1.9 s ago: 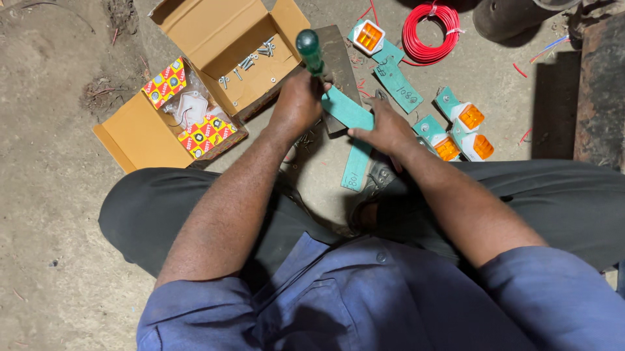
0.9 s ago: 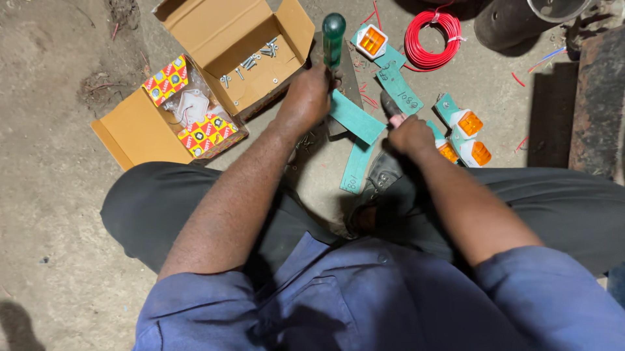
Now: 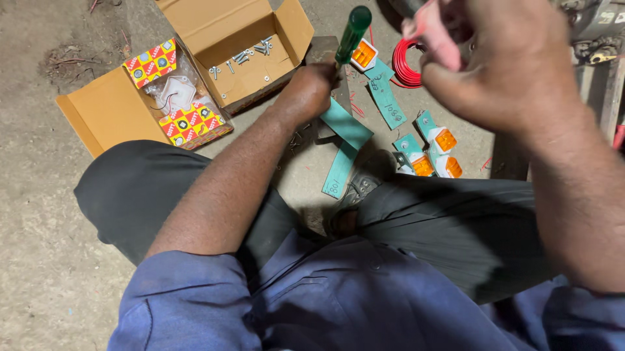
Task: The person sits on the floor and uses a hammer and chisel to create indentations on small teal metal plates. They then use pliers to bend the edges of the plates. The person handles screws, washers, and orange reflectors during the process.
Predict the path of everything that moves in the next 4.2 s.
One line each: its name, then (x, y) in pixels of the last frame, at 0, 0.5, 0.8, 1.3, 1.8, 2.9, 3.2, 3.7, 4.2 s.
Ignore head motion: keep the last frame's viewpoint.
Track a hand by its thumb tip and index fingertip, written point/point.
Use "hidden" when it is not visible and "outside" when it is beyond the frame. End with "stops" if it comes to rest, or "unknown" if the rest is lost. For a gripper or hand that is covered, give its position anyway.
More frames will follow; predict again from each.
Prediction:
green-handled screwdriver: (344, 55) (351, 63) (352, 60) (362, 61) (362, 58) (359, 63) (356, 64) (354, 56) (361, 67)
pink-handled pliers: (432, 29) outside outside (473, 29) outside outside (534, 3) (446, 33) (415, 54)
left hand: (325, 90)/(335, 81) (326, 91)/(340, 71) (328, 89)/(341, 70) (339, 88)/(349, 78) (343, 81)/(347, 74) (330, 92)/(342, 66) (331, 88)/(341, 71) (339, 82)/(342, 71) (340, 79)/(345, 74)
right hand: (450, 62)/(456, 27) (444, 71)/(448, 34) (470, 33)/outside (464, 63)/(475, 32) (488, 31)/(504, 11) (470, 41)/(484, 13) (478, 41)/(488, 9) (457, 52)/(473, 26) (439, 87)/(454, 45)

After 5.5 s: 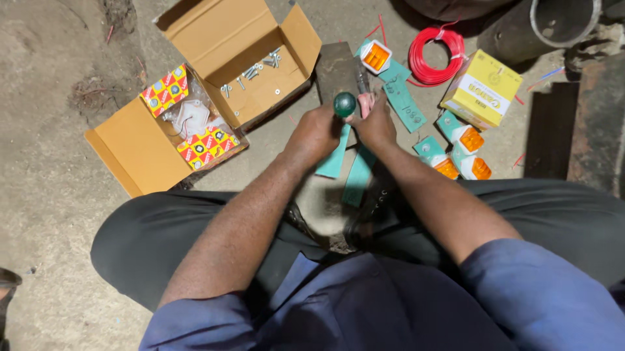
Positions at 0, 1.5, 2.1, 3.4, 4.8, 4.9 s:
green-handled screwdriver: (344, 109) (268, 97) (280, 94) (366, 94) (371, 86) (374, 87)
pink-handled pliers: (365, 99) (362, 96) (361, 97) (436, 108) (467, 74) (458, 77)
teal rectangular plate: (334, 154) (331, 140) (330, 141) (337, 157) stops
left hand: (340, 122)/(343, 108) (307, 106)/(307, 103) (313, 105)/(313, 103) (343, 119)/(355, 96) (348, 116)/(356, 93) (351, 110)/(356, 98)
right hand: (346, 119)/(384, 87) (341, 117)/(376, 91) (342, 117)/(375, 92) (467, 134)/(479, 94) (497, 95)/(522, 70) (493, 100)/(520, 67)

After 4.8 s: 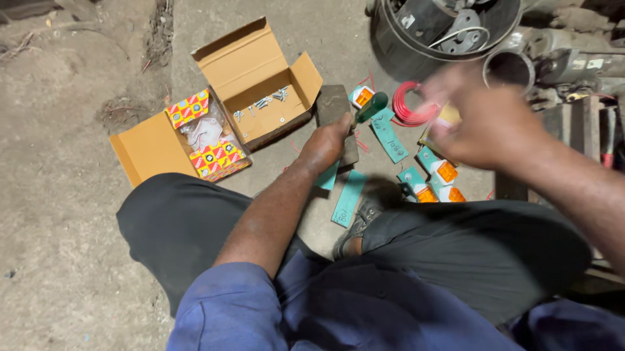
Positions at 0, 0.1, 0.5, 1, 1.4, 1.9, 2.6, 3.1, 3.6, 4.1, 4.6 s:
green-handled screwdriver: (361, 115) (364, 116) (361, 115) (361, 114) (358, 117) (344, 122) (255, 108) (297, 155) (274, 130) (270, 135) (276, 140)
pink-handled pliers: (430, 98) (423, 97) (491, 64) (412, 108) (477, 86) (367, 121) (354, 132) stops
left hand: (341, 138)/(349, 120) (344, 134)/(348, 125) (343, 139)/(348, 121) (343, 125)/(346, 130) (341, 137)/(346, 124) (337, 138)/(337, 124) (285, 113)/(282, 115) (322, 148)/(321, 144) (314, 128)/(301, 129) (308, 135)/(296, 135) (312, 137)/(300, 138)
right hand: (452, 113)/(467, 95) (448, 115)/(464, 91) (447, 99)/(473, 72) (435, 134)/(443, 94) (431, 123)/(441, 80) (352, 138)/(375, 129) (337, 145)/(362, 142) stops

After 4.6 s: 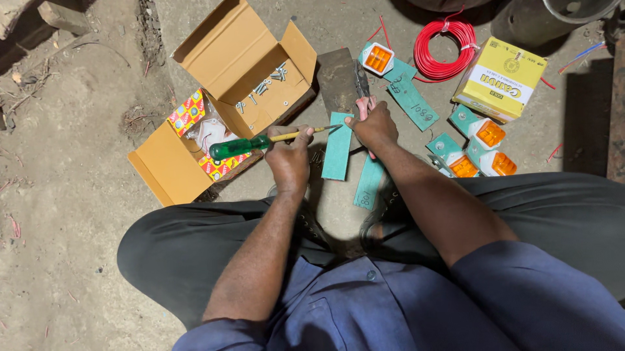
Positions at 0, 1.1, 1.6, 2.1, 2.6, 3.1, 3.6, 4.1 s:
green-handled screwdriver: (270, 140) (319, 118) (352, 94) (364, 97) (356, 95) (353, 89) (355, 89) (355, 85)
pink-handled pliers: (364, 104) (371, 100) (458, 37) (464, 97) (416, 73) (513, 45) (469, 44) (399, 79)
teal rectangular plate: (338, 146) (341, 149) (338, 164) (339, 167) (339, 165) (339, 161) stops
left hand: (310, 129)/(298, 133) (341, 122)/(329, 119) (350, 114)/(349, 94) (351, 119)/(353, 97) (353, 113)/(350, 94) (352, 113)/(349, 92) (349, 114)/(352, 89) (350, 114)/(351, 85)
right hand: (347, 122)/(376, 110) (357, 116)/(376, 106) (451, 84)/(480, 59) (440, 112)/(451, 94) (424, 102)/(445, 61) (451, 76)/(468, 44) (435, 101)/(448, 57) (434, 98)/(442, 64)

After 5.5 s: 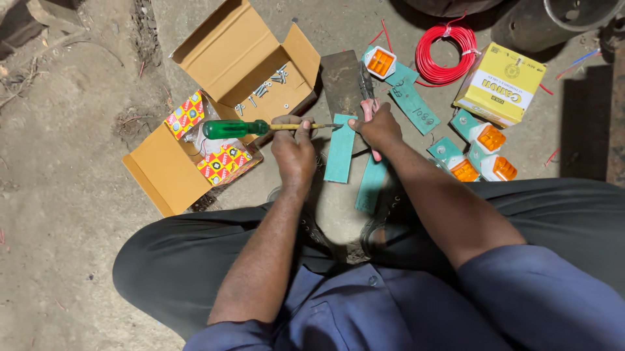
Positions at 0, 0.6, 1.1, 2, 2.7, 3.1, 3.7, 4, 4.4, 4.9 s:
green-handled screwdriver: (269, 127) (272, 125) (270, 125) (306, 113) (374, 103) (392, 99) (388, 97) (389, 102) (385, 103) (387, 97)
pink-handled pliers: (369, 107) (370, 108) (370, 107) (371, 110) (442, 213) (453, 219) outside (566, 173) (502, 212) hidden
teal rectangular plate: (341, 148) (340, 148) (339, 147) (340, 147) (345, 172) hidden hidden hidden hidden hidden
left hand: (304, 120)/(300, 122) (308, 121)/(304, 122) (309, 120)/(305, 123) (335, 119)/(329, 118) (356, 124)/(357, 105) (369, 122)/(374, 109) (364, 123)/(369, 103) (364, 126)/(370, 106) (367, 120)/(372, 103) (364, 120)/(370, 104)
right hand: (351, 125)/(381, 111) (350, 124)/(380, 109) (350, 124)/(380, 109) (351, 124)/(381, 109) (454, 133)/(479, 99) (502, 130)/(532, 88) (577, 67)/(608, 43) (552, 95)/(586, 66) (526, 115)/(551, 81) (541, 94)/(575, 74)

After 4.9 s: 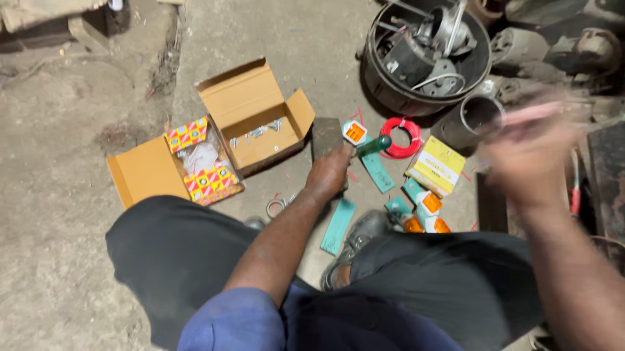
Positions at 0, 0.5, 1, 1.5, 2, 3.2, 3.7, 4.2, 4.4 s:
green-handled screwdriver: (361, 150) (362, 150) (341, 146) (313, 125) (359, 214) (404, 178) (378, 154) (361, 150) (411, 200)
pink-handled pliers: (527, 115) (574, 168) (418, 202) (388, 200) (445, 185) stops
teal rectangular plate: hidden hidden (320, 197) (335, 175) (392, 153) (431, 104) (452, 101) (422, 119) (421, 121)
left hand: (342, 165)/(348, 153) (342, 165)/(347, 155) (335, 163)/(340, 150) (336, 141)/(330, 138) (379, 203)/(382, 182) (404, 185)/(399, 161) (381, 161)/(375, 155) (370, 160)/(361, 174) (394, 180)/(392, 204)
right hand: (458, 144)/(474, 138) (473, 158)/(483, 154) (392, 209)/(405, 203) (364, 198)/(375, 182) (402, 147)/(404, 129) (504, 85)/(475, 70) (494, 89)/(492, 54) (456, 98)/(430, 88) (471, 99)/(432, 91)

